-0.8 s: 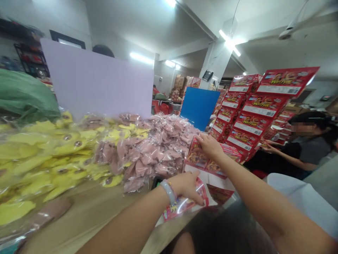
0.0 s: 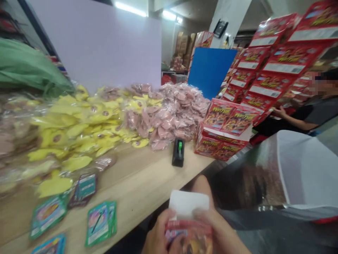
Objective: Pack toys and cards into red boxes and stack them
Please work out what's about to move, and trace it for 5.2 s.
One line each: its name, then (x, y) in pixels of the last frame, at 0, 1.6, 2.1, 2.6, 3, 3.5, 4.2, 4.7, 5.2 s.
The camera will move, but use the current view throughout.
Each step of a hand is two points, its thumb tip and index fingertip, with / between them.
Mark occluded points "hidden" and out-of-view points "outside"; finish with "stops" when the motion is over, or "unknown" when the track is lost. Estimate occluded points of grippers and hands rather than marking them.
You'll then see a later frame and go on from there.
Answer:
red printed toy box: (188, 231) (149, 188) (152, 173) (155, 178) (158, 186) (152, 178) (152, 178) (158, 181) (163, 184)
bunch of cards with bagged toy: hidden hidden hidden hidden hidden hidden (87, 194) (115, 156) (157, 148)
left hand: (172, 226)/(168, 211) (144, 187)/(151, 173) (145, 177)/(149, 171) (145, 185)/(153, 175) (89, 202)/(92, 184) (44, 224)/(50, 224) (67, 195)/(83, 187) unknown
right hand: (194, 203)/(179, 202) (184, 162)/(186, 157) (175, 162)/(174, 167) (158, 185)/(163, 191) (147, 165)/(153, 157) (91, 194)/(85, 202) (91, 184)/(95, 183) (120, 148)/(124, 150) (160, 148)/(162, 150)

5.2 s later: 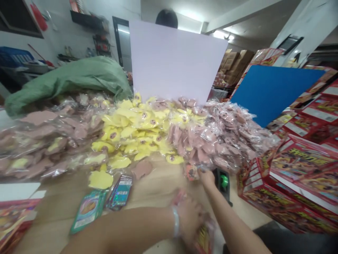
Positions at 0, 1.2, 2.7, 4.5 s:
red printed toy box: (196, 226) (176, 191) outside (211, 232)
bunch of cards with bagged toy: (194, 172) (205, 171) hidden hidden
left hand: (194, 250)/(205, 214) (186, 214)/(181, 176) outside outside/(213, 234)
right hand: (198, 173)/(199, 175) (214, 161)/(213, 164) outside (241, 199)/(237, 196)

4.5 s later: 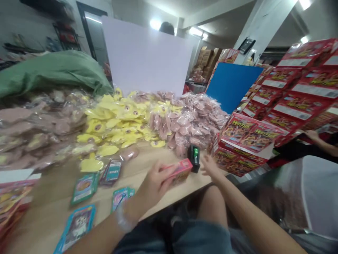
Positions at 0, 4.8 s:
red printed toy box: (177, 174) (258, 139)
right hand: (201, 159)/(201, 159) (198, 231)/(189, 224)

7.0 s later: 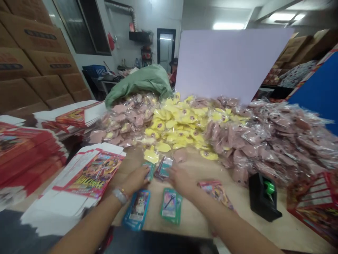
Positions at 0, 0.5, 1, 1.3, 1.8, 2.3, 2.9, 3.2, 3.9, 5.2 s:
red printed toy box: (217, 198) (217, 198) (222, 199) (221, 198) (178, 215) (171, 195) (215, 199) (225, 211) outside (250, 209)
bunch of cards with bagged toy: hidden hidden (276, 208) (276, 205) (186, 157) (184, 155) (266, 199) hidden hidden hidden
right hand: (176, 177)/(174, 172) (171, 167)/(169, 165) (286, 206)/(271, 203) (291, 204)/(277, 200) (190, 155)/(188, 155) (191, 147)/(191, 148) (268, 195)/(275, 204) (271, 217)/(250, 212) outside (273, 195)/(271, 198)

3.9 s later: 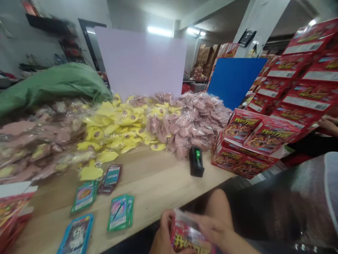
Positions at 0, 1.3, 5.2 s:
red printed toy box: (190, 236) (180, 179) (241, 128)
left hand: (191, 253)/(173, 211) (169, 182)/(180, 174) (243, 151)/(225, 129)
right hand: (201, 225)/(184, 221) (197, 160)/(198, 163) (270, 134)/(283, 119)

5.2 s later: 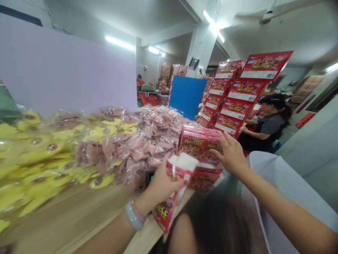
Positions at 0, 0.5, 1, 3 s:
red printed toy box: (172, 192) outside outside outside
left hand: (188, 181)/(172, 153) outside/(130, 250) outside outside/(96, 236)
right hand: (210, 153)/(217, 136) outside outside (153, 201)/(155, 192)

